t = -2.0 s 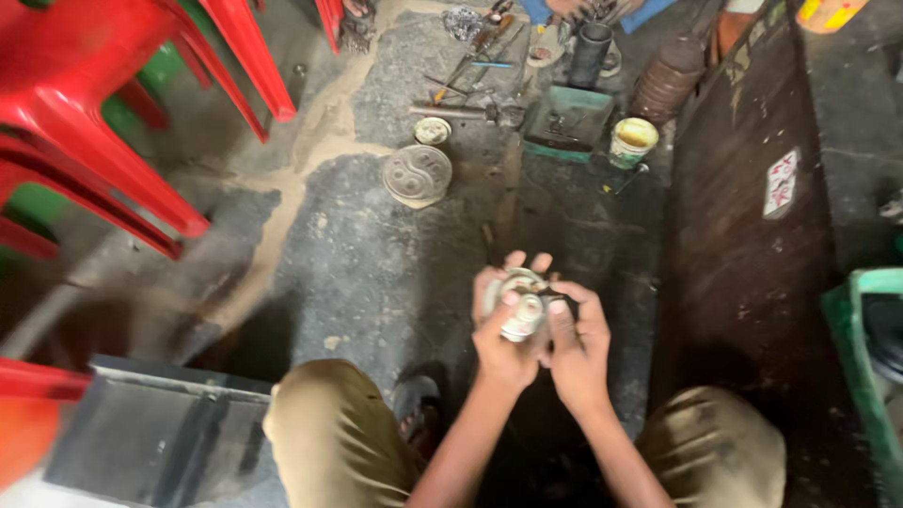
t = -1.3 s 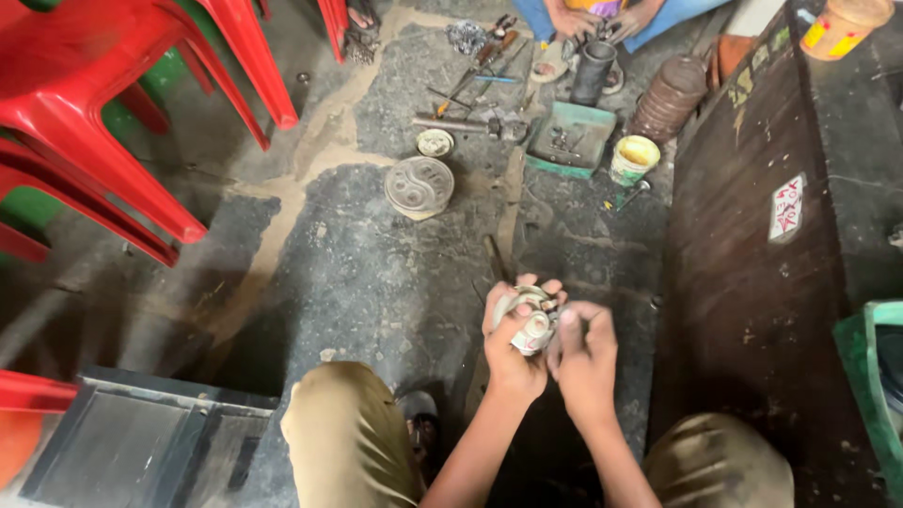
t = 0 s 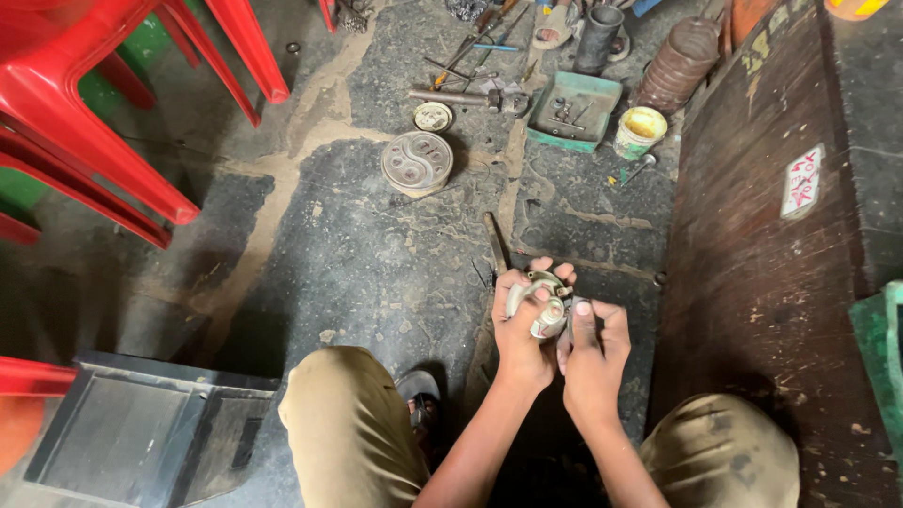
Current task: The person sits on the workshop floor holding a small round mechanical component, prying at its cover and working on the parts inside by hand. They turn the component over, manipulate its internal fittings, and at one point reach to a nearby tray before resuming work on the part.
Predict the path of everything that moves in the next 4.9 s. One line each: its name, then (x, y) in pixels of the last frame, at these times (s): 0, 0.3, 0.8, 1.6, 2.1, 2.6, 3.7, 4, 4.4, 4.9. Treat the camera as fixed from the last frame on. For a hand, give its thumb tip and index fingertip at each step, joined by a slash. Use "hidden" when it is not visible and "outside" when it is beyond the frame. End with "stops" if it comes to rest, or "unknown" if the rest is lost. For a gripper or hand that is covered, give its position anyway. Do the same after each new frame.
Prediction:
round metal horn housing: (540, 305) (523, 302) (530, 300) (563, 318) (577, 331) (573, 331) (588, 346) (588, 346) (593, 352) (576, 341)
folded grey sandpaper piece: (573, 310) (554, 308) (563, 313) (604, 303) (631, 311) (644, 332) (621, 345) (623, 340) (624, 332) (608, 336)
left hand: (545, 295)/(528, 287) (528, 292)/(513, 283) (528, 292)/(514, 281) (559, 309)/(541, 291) (568, 321)/(548, 307) (563, 321)/(547, 310) (581, 330)/(589, 307) (581, 331)/(589, 314) (588, 330)/(592, 313) (570, 329)/(576, 320)
right hand: (585, 305)/(581, 312) (565, 305)/(561, 309) (572, 305)/(568, 314) (617, 300)/(612, 319) (639, 307)/(636, 321) (652, 323)/(671, 299) (633, 342)/(642, 362) (634, 339)/(634, 359) (632, 336)/(632, 355) (620, 335)/(622, 346)

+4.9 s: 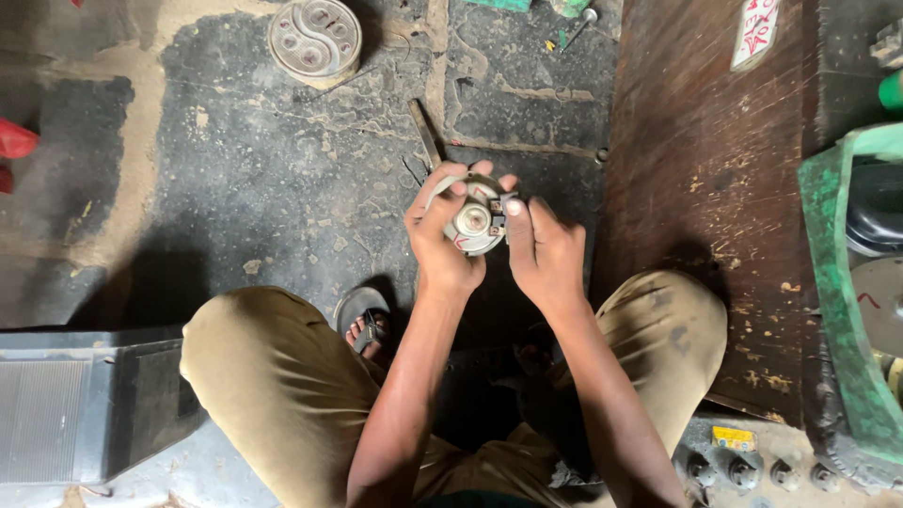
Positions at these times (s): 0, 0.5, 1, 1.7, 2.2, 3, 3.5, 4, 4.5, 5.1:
round metal horn housing: (470, 213) (470, 214) (454, 199) (447, 187) (460, 192) (448, 183) (454, 188) (436, 180) (444, 202) (426, 198)
folded grey sandpaper piece: (506, 202) (506, 191) (496, 187) (482, 182) (497, 165) (486, 185) (486, 166) (505, 183) (482, 198) (495, 210)
left hand: (460, 199)/(469, 188) (461, 189)/(468, 166) (439, 176)/(442, 153) (437, 174)/(444, 152) (448, 169)/(454, 143) (440, 168)/(444, 150) (439, 174)/(445, 146) (418, 158)/(424, 145) (434, 193)/(439, 172) (406, 184)/(409, 174)
right hand: (519, 198)/(524, 211) (513, 197)/(523, 212) (495, 190)/(502, 197) (494, 176)/(498, 192) (498, 169)/(501, 184) (495, 173)/(502, 192) (491, 172)/(507, 186) (510, 171)/(510, 185) (493, 190)/(503, 210) (503, 200)/(511, 221)

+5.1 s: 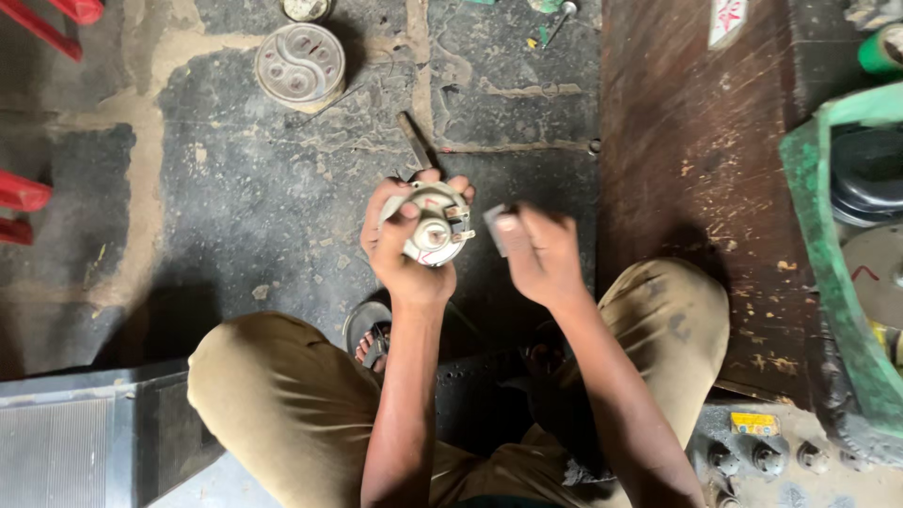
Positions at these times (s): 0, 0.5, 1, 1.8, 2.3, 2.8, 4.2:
round metal horn housing: (429, 223) (439, 225) (449, 224) (453, 207) (461, 177) (476, 177) (483, 174)
folded grey sandpaper piece: (495, 226) (483, 224) (490, 213) (494, 174) (505, 170) (514, 167) (519, 151)
left hand: (409, 213)/(411, 203) (431, 221)/(429, 206) (437, 222)/(435, 209) (458, 193)/(455, 142) (461, 150)/(463, 130) (471, 164)/(481, 135) (475, 166)/(487, 137)
right hand: (502, 216)/(511, 234) (490, 207)/(498, 231) (502, 204)/(509, 231) (504, 174)/(509, 187) (506, 147)/(510, 156) (520, 158)/(531, 180) (524, 151)/(534, 181)

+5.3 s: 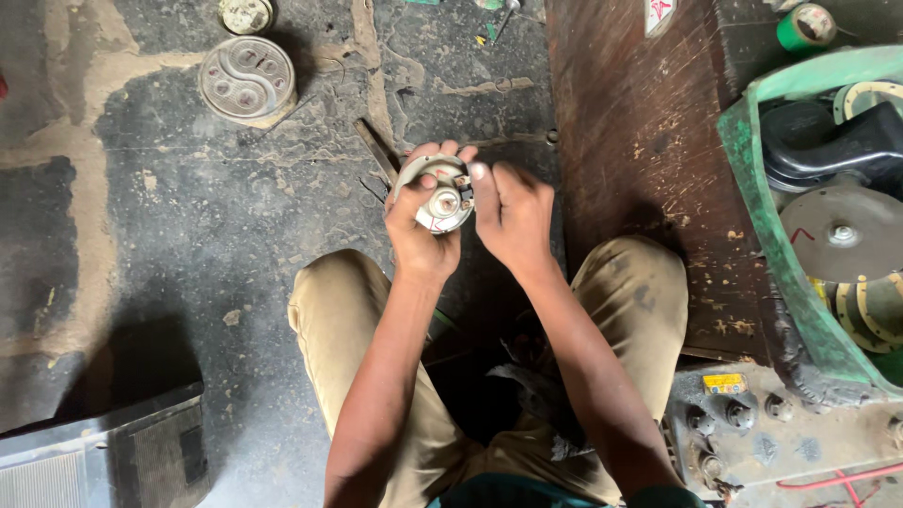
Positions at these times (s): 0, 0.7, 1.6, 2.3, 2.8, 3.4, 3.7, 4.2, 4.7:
folded grey sandpaper piece: (473, 168) (466, 170) (467, 178) (461, 184) (470, 172) (462, 186) (466, 184) (467, 169) (470, 172)
left hand: (426, 184)/(435, 152) (422, 177)/(429, 146) (431, 186)/(440, 152) (414, 173)/(418, 141) (426, 180)/(424, 155) (417, 174)/(413, 162) (422, 180)/(420, 154) stops
right hand: (478, 168)/(491, 192) (473, 171)/(486, 195) (472, 167)/(490, 193) (470, 178)/(490, 200) (477, 171)/(469, 190) (470, 174)/(472, 201) (474, 171)/(474, 197) (476, 166)/(465, 175) (477, 176)/(470, 192)

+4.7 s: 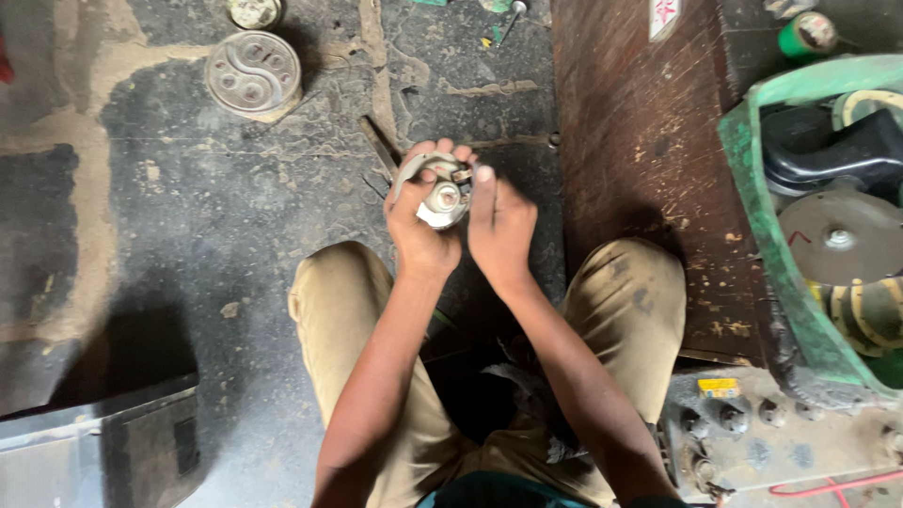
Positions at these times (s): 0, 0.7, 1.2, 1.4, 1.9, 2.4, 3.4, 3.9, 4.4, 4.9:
round metal horn housing: (436, 189) (435, 190) (391, 189) (432, 211) (449, 204) (418, 200) (414, 194) (413, 193) (429, 196) (420, 196)
folded grey sandpaper piece: (477, 171) (477, 164) (487, 181) (497, 192) (489, 206) (469, 212) (453, 205) (453, 202) hidden hidden
left hand: (426, 177)/(431, 148) (426, 179)/(432, 153) (375, 186)/(384, 151) (464, 223)/(463, 180) (391, 177)/(437, 144) (353, 181)/(394, 157) (358, 175)/(387, 152) (358, 180)/(385, 155) (368, 177)/(398, 154) (362, 181)/(393, 158)
right hand: (483, 175)/(476, 191) (484, 166)/(472, 174) (501, 169)/(483, 196) (516, 177)/(491, 214) (498, 191)/(461, 186) (473, 197)/(483, 232) (456, 198)/(465, 218) (458, 195)/(465, 215) stops

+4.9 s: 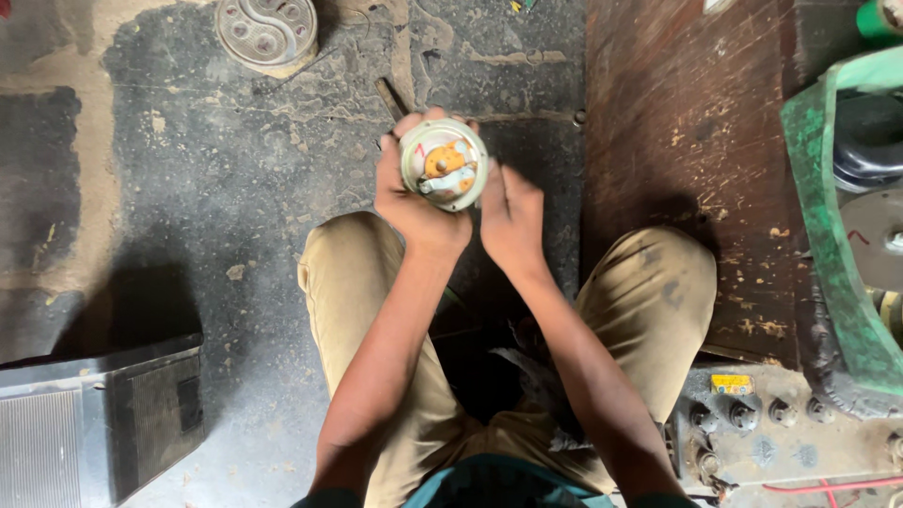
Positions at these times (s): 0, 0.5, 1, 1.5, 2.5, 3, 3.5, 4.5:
round metal horn housing: (444, 165) (441, 168) (463, 157) (471, 163) (479, 168) (477, 171) (479, 174) (463, 186)
folded grey sandpaper piece: hidden hidden (468, 191) (468, 174) (477, 167) (482, 170) (484, 165) (556, 174)
left hand: (384, 144)/(419, 121) (379, 137)/(417, 119) (379, 135)/(454, 118) (390, 146)/(471, 131) (411, 144)/(480, 139) (407, 139)/(475, 135) (413, 141)/(482, 138) (411, 146)/(431, 144)
right hand: (492, 167)/(483, 185) (485, 173)/(482, 189) (475, 193)/(478, 183) (473, 181)/(482, 170) (492, 168)/(494, 172) (490, 170)/(499, 176) (494, 162)/(501, 168) (567, 169)/(562, 170)

